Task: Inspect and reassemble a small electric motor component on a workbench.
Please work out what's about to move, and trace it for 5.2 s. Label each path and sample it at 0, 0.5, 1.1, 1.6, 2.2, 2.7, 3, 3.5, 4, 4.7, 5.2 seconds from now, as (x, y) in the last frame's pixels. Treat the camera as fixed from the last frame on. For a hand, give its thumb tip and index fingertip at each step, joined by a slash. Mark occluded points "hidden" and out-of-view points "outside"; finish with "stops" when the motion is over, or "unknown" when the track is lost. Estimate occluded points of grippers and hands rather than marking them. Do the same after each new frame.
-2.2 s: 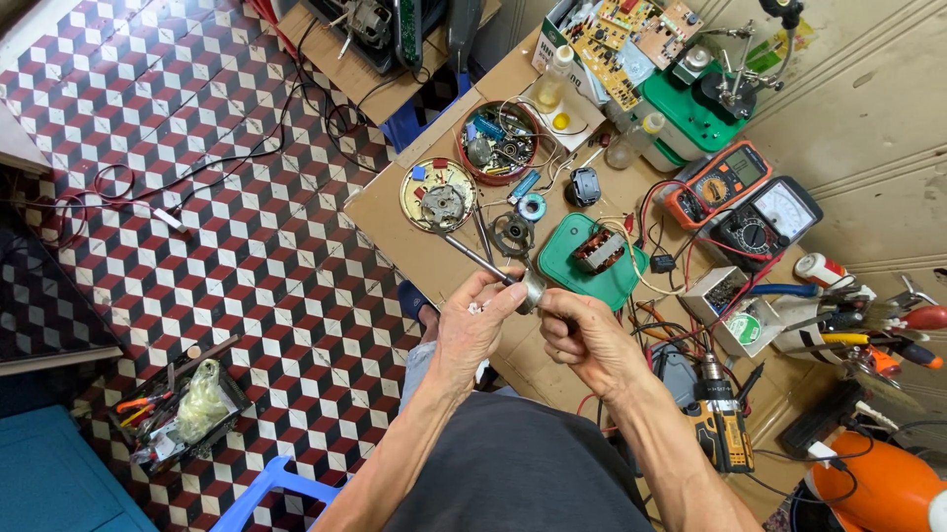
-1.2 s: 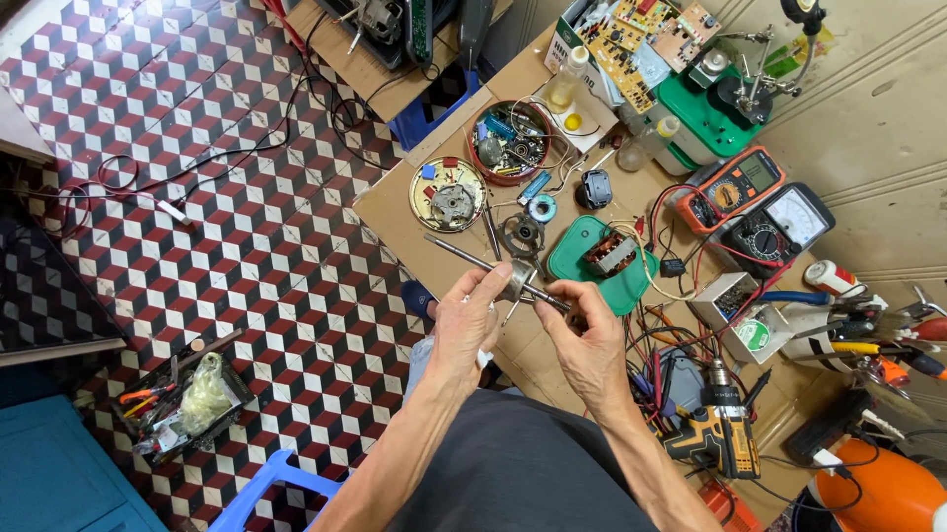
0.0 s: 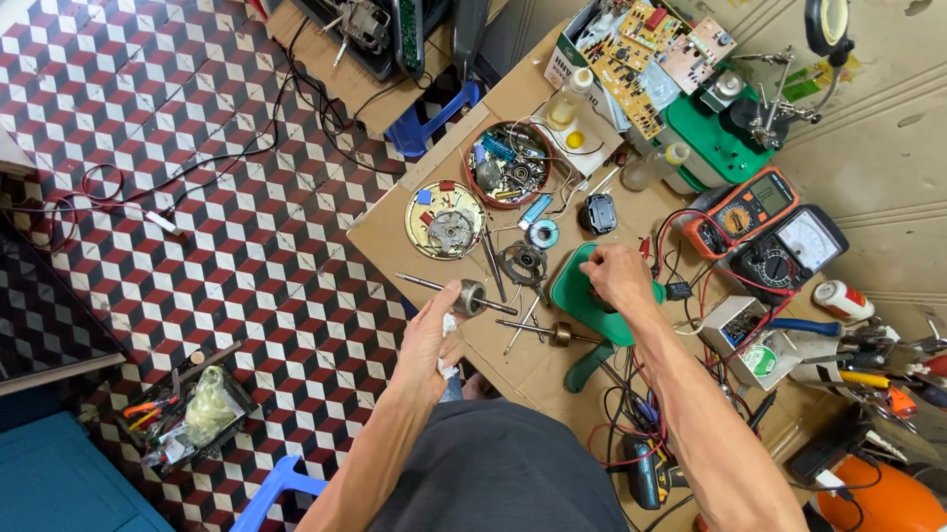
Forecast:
steel motor rotor with long shaft: (468, 299) (469, 299) (496, 338) (521, 350) (534, 360) (538, 361) (535, 363) (539, 367) (536, 368) (480, 296) (492, 288)
crumpled white tissue: (447, 344) (448, 343) (474, 387) (498, 408) (508, 418) (513, 420) (510, 421) (512, 425) (511, 426) (467, 329) (466, 310)
small dark metal bushing: hidden hidden hidden (627, 376) (628, 380) (617, 381) (631, 387) (663, 396) (676, 413) (633, 396) (606, 378)
left hand: (451, 286)/(460, 298) (455, 287)/(461, 300) (482, 328)/(489, 337) (504, 342)/(511, 350) (518, 352)/(524, 361) (524, 354)/(527, 364) (521, 357)/(522, 368) (523, 360)/(531, 368) (523, 361)/(530, 368) (486, 284)/(478, 292) (463, 275)/(474, 285)
right hand: (583, 266)/(589, 266) (621, 241)/(617, 247) (624, 367)/(615, 356) (646, 382)/(631, 367) (644, 394)/(640, 362) (613, 395)/(632, 365) (623, 394)/(632, 367) (679, 399)/(657, 372) (688, 409)/(671, 396) (648, 397)/(637, 380) (621, 380)/(612, 369)

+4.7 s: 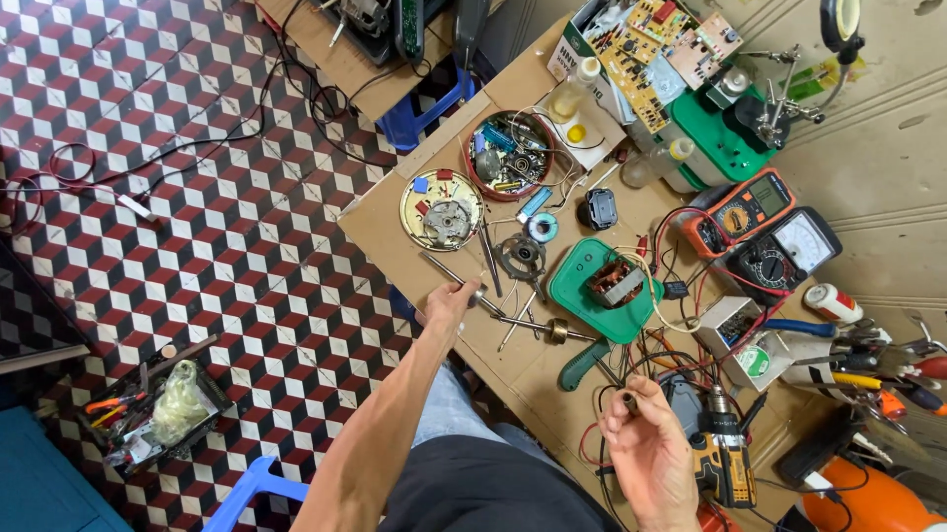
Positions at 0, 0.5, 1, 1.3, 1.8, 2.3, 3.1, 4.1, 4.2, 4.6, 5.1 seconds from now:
crumpled white tissue: (457, 328) (456, 308) (455, 294) (478, 314) (505, 331) (522, 368) (509, 411) (505, 439) (505, 437) (501, 418) (501, 414)
small dark metal bushing: (629, 400) (601, 382) (546, 341) (513, 319) (531, 342) (548, 365) hidden hidden hidden hidden (513, 391)
left hand: (477, 281)/(469, 290) (454, 272)/(464, 282) (449, 283)/(461, 288) (484, 308)/(489, 301) (503, 344)/(503, 318) (519, 376)/(525, 363) (496, 395)/(505, 386) (499, 434)/(490, 418) (499, 436)/(492, 419) (489, 404)/(495, 396) (487, 398)/(497, 391)
right hand: (644, 402)/(633, 384) (617, 384)/(607, 372) (558, 346)/(556, 337) (524, 326)/(522, 311) (535, 327)/(533, 313) (564, 367)/(552, 362) (522, 414)/(526, 397) (525, 405)/(503, 413) (525, 400)/(508, 417) (514, 409)/(514, 398) (517, 407)/(517, 384)

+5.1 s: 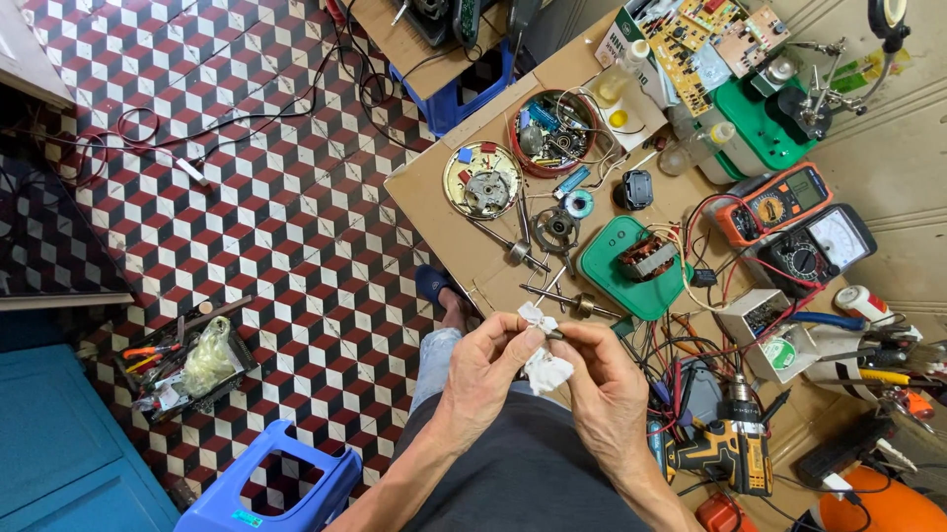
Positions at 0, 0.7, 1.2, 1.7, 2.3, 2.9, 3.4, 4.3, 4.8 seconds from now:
steel motor rotor with long shaft: (516, 254) (516, 254) (516, 254) (516, 254) (516, 254) (520, 260) (563, 268) (579, 305) (592, 312)
crumpled white tissue: (543, 355) (554, 373) (525, 354) (525, 339) (491, 296) (495, 301) (509, 315) (520, 343) (529, 348)
small dark metal bushing: (555, 335) (565, 338) (572, 340) (590, 351) (606, 362) (605, 338) (605, 317) (626, 330) (629, 333)
left hand: (532, 336)/(540, 335) (553, 359)/(551, 355) (521, 337)/(534, 331) (517, 329)/(532, 311) (489, 284)/(503, 289) (523, 257)/(511, 280) (547, 275)/(547, 270) (563, 303)/(563, 279) (574, 309)/(572, 284)
right hand: (559, 350)/(559, 330) (580, 340)/(559, 367) (589, 325)/(563, 360) (538, 344)/(539, 340) (598, 365)/(603, 364) (622, 377)/(616, 372) (612, 326)/(611, 312) (638, 344)/(634, 326) (637, 350)/(637, 330)

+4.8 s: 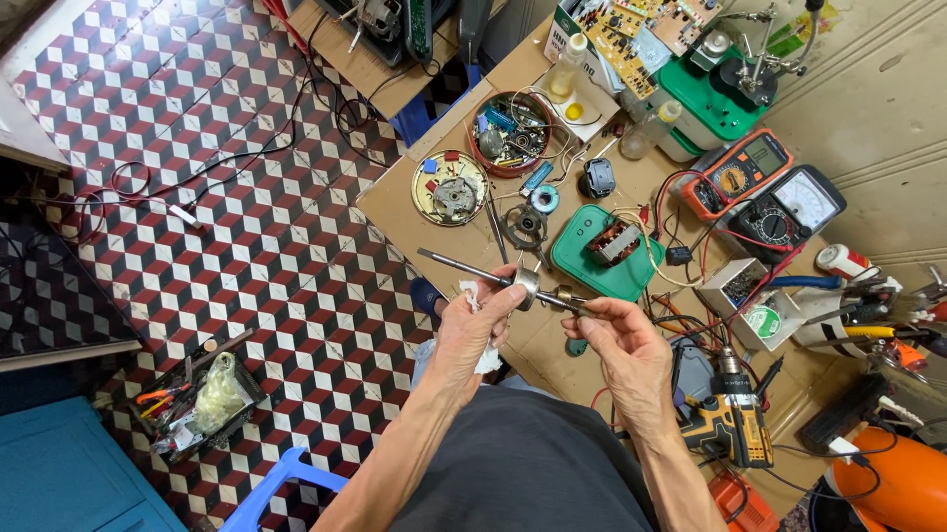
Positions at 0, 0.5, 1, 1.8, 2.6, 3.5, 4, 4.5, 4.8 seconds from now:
steel motor rotor with long shaft: (524, 290) (534, 300) (537, 305) (532, 301) (528, 307) (502, 301) (534, 314) stops
crumpled white tissue: (482, 334) (490, 342) (493, 349) (496, 352) (501, 375) (488, 369) (492, 317) (470, 302) (469, 300)
left hand: (517, 291)/(520, 269) (525, 300)/(528, 286) (531, 305)/(535, 291) (524, 298)/(530, 291) (523, 296)/(518, 300) (498, 291)/(504, 300) (545, 312)/(539, 305) (502, 273)/(515, 273) (504, 270)/(513, 283)
right hand: (589, 324)/(588, 306) (578, 324)/(573, 309) (597, 310)/(568, 305) (576, 324)/(576, 307) (586, 314)/(574, 303) (640, 312)/(618, 306) (534, 347)/(561, 288) (548, 331)/(550, 304) (567, 304)/(531, 322)

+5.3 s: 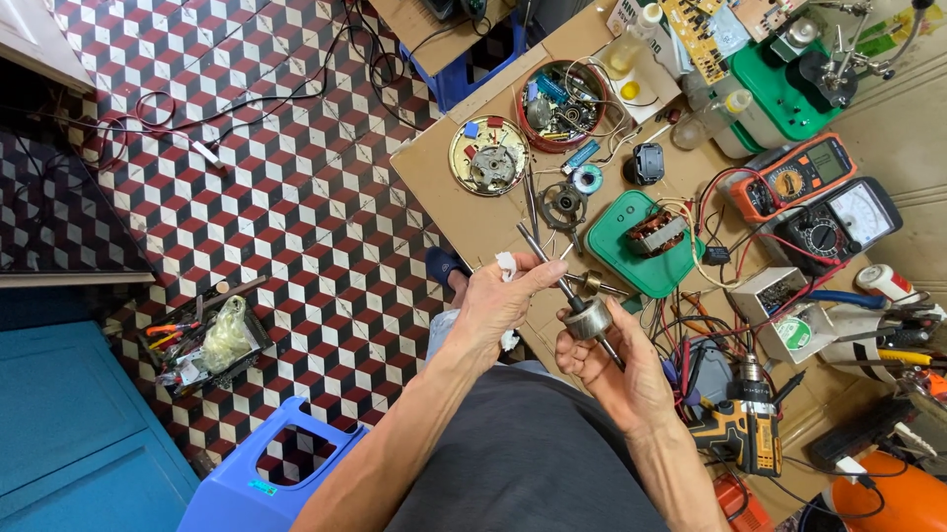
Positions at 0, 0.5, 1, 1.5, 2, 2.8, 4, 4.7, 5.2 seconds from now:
steel motor rotor with long shaft: (587, 319) (591, 335) (662, 382) (596, 377) (583, 305) (601, 299) (633, 233) (654, 219) (661, 220)
crumpled white tissue: (507, 284) (524, 291) (489, 236) (482, 223) (475, 209) (483, 198) (549, 183) (566, 219) (577, 220)
grey metal motor end bracket: (562, 205) (562, 205) (562, 205) (558, 211) (525, 209) (546, 180) (630, 168) (642, 199) (648, 201)
left hand: (556, 267)/(552, 275) (573, 308)/(567, 301) (504, 244)/(506, 236) (588, 205)/(552, 205) (534, 189)/(519, 209) (543, 161)/(528, 179) (622, 133)/(608, 156) (637, 169)/(647, 186) (652, 164)/(648, 207)
right hand: (618, 301)/(569, 316) (621, 322)/(588, 336) (694, 384)/(654, 375) (625, 382)/(599, 373) (594, 303)/(596, 303) (607, 301)/(613, 292) (632, 229)/(649, 233) (640, 214)/(668, 231) (647, 219)/(672, 230)

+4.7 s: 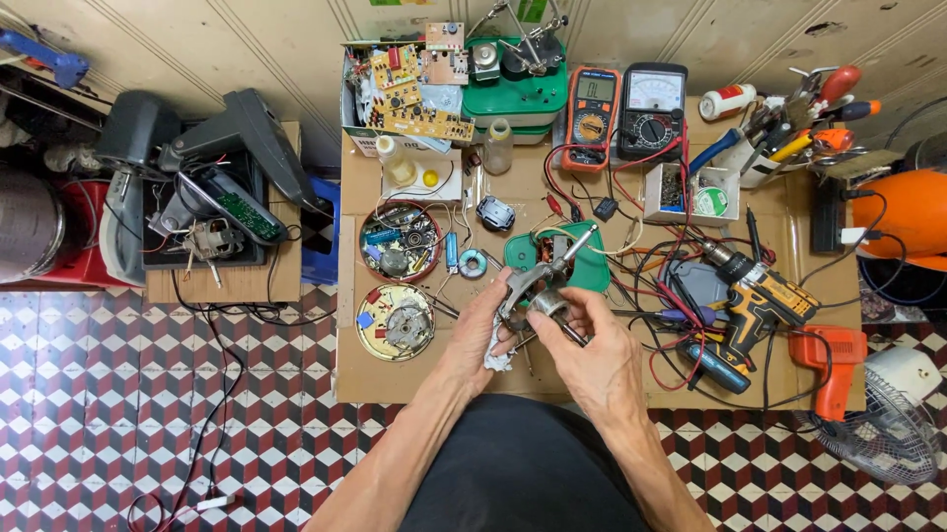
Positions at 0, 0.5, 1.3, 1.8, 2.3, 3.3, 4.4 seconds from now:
left hand: (502, 279)/(521, 272) (507, 268)/(536, 289) (506, 263)/(534, 290) (508, 264)/(534, 289) (513, 261)/(531, 294) (514, 261)/(522, 299) (518, 263)/(530, 302)
right hand: (536, 320)/(564, 297) (543, 319)/(565, 296) (546, 317)/(568, 296) stops

